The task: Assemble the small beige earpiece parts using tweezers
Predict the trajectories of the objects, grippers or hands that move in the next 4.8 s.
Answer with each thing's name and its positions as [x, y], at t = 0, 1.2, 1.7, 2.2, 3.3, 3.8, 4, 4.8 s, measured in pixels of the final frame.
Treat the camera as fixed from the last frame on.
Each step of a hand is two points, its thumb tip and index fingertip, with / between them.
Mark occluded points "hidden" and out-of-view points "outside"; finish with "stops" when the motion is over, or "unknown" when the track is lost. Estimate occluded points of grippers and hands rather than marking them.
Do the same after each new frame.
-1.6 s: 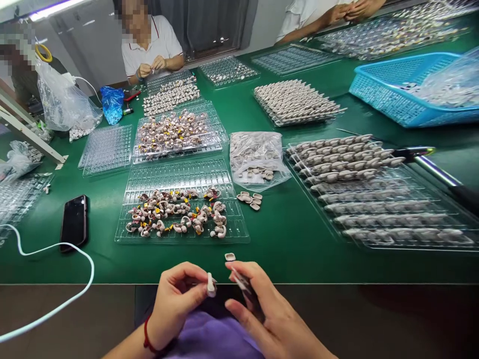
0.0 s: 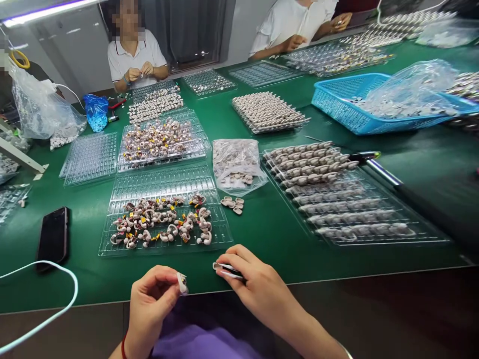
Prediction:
white-tipped tweezers: [231, 272] [102, 164] [241, 196] [250, 215] [228, 296] [227, 289] [228, 290] [236, 294]
beige hook-shaped earpiece: [182, 284] hidden hidden [175, 284] [192, 285] [198, 283] [199, 283] [202, 292]
small beige earpiece cover: hidden hidden [231, 206] [230, 207] [198, 285] hidden hidden hidden
right hand: [222, 264]/[215, 270] [91, 176]/[93, 179] [241, 200]/[231, 203] [234, 210]/[226, 210] [200, 288]/[193, 284] [197, 288]/[195, 291] [197, 289]/[194, 288] [198, 301]/[202, 308]

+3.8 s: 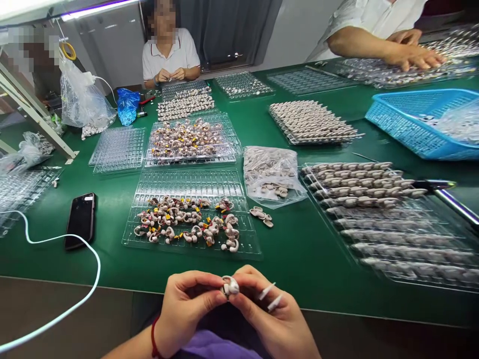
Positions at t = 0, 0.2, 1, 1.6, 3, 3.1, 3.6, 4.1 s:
white-tipped tweezers: [265, 298] [265, 300] [273, 306] [267, 291] [447, 186] [385, 202] [246, 246] [281, 273]
beige hook-shaped earpiece: [231, 286] [231, 286] [232, 296] [239, 292] hidden hidden hidden hidden
beige hook-shaped earpiece: [231, 245] [231, 245] [231, 245] [231, 245] [231, 245] [231, 245] [230, 241] [237, 259]
left hand: [229, 297]/[226, 286] [228, 296]/[227, 288] [232, 306]/[226, 299] [230, 299]/[233, 293] unknown
right hand: [230, 291]/[225, 293] [228, 291]/[224, 290] [228, 304]/[231, 312] [231, 301]/[234, 299] [399, 188]/[394, 189] [350, 201]/[339, 197] [232, 243]/[221, 239] [241, 267]/[230, 251]

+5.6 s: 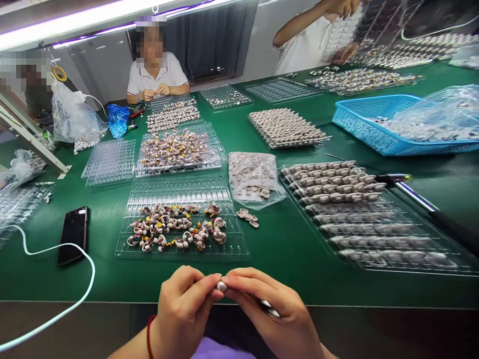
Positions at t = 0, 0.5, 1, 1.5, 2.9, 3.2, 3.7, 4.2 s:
white-tipped tweezers: [266, 306] [270, 321] [268, 328] [269, 317] [270, 324] [273, 334] [273, 338] [282, 328]
beige hook-shaped earpiece: [222, 286] [223, 298] [220, 292] [220, 298] [225, 302] [226, 300] stops
left hand: [216, 290]/[223, 277] [215, 300]/[230, 288] [221, 294]/[223, 292] [219, 272]/[216, 299] [213, 280]/[220, 296] [230, 317]/[222, 304] [227, 309]/[230, 313] [219, 298]/[204, 301]
right hand: [231, 288]/[223, 286] [230, 299]/[221, 305] [235, 295]/[221, 295] [232, 295]/[223, 297] [260, 324]/[229, 306] [251, 315]/[236, 300] [251, 316]/[239, 303] [246, 298]/[236, 294]

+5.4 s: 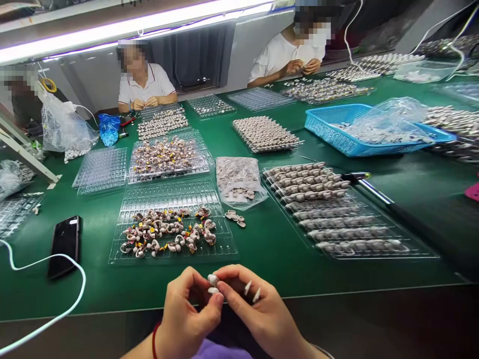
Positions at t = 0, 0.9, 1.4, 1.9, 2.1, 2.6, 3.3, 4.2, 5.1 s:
white-tipped tweezers: [250, 294] [247, 289] [369, 173] [378, 184] [314, 194] [227, 235] [263, 276] [255, 294] [260, 311]
beige hook-shaped earpiece: [210, 238] [210, 238] [210, 238] [210, 238] [210, 238] [207, 240] [221, 264] [215, 279] [217, 289]
left hand: [224, 296]/[210, 299] [216, 270]/[212, 286] unknown
right hand: [216, 283]/[212, 283] [222, 272]/[222, 281] [354, 170]/[354, 169] [364, 176]/[347, 176] [305, 196]/[289, 194] [224, 232]/[211, 237] [228, 271]/[219, 261] [222, 282]/[217, 279] [225, 294]/[217, 295]

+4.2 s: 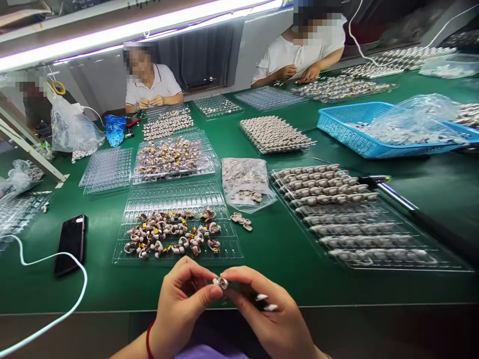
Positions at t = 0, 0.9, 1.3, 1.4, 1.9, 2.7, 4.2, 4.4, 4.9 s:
white-tipped tweezers: [262, 302] [267, 320] [269, 317] [269, 305] [259, 303] [251, 283] [236, 290] [239, 291] [236, 294]
beige hook-shaped earpiece: [220, 284] [221, 295] [221, 296] [220, 290] [219, 284] [223, 295] [212, 289] stops
left hand: [222, 289]/[217, 289] [217, 299]/[223, 290] [223, 305]/[219, 292] [221, 301]/[218, 280] [218, 289]/[217, 283] [211, 294]/[225, 291] [206, 293]/[213, 292] [204, 292]/[211, 294] [207, 295]/[215, 296]
right hand: [227, 287]/[222, 284] [230, 299]/[222, 301] [230, 297]/[222, 302] [229, 288]/[222, 293] [222, 290]/[223, 292] [219, 298]/[225, 295] [216, 289]/[216, 301] [216, 291]/[216, 303] [219, 292]/[220, 305]

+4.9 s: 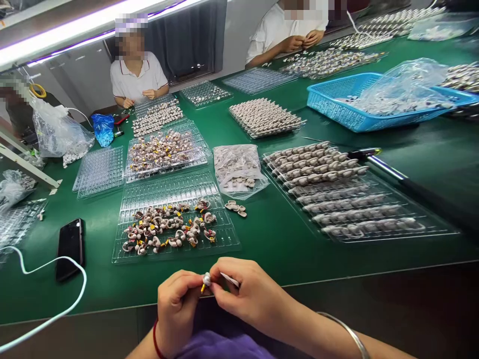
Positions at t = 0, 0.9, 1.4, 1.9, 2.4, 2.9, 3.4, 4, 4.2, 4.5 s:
white-tipped tweezers: [231, 282] [219, 267] [232, 270] [235, 281] [234, 279] [221, 301] [235, 301] [238, 310] [241, 313] [241, 305]
beige hook-shaped earpiece: [206, 280] [197, 273] [201, 275] [200, 277] [199, 276] [205, 294] [211, 295] [210, 299] stops
left hand: [204, 286]/[212, 286] [194, 273]/[203, 271] [195, 274]/[204, 272] [195, 275]/[204, 272] [195, 274]/[203, 273] [206, 292]/[195, 277] [206, 285]/[202, 286] [209, 300]/[201, 292] [209, 298]/[199, 288] [211, 298]/[199, 286]
right hand: [215, 282]/[217, 294] [222, 270]/[197, 257] [223, 277]/[209, 278] [219, 287]/[204, 275] [215, 285]/[204, 278] [212, 283]/[205, 298] [218, 284]/[212, 300] [218, 290]/[212, 306] [218, 293]/[211, 306] [218, 297]/[213, 299]

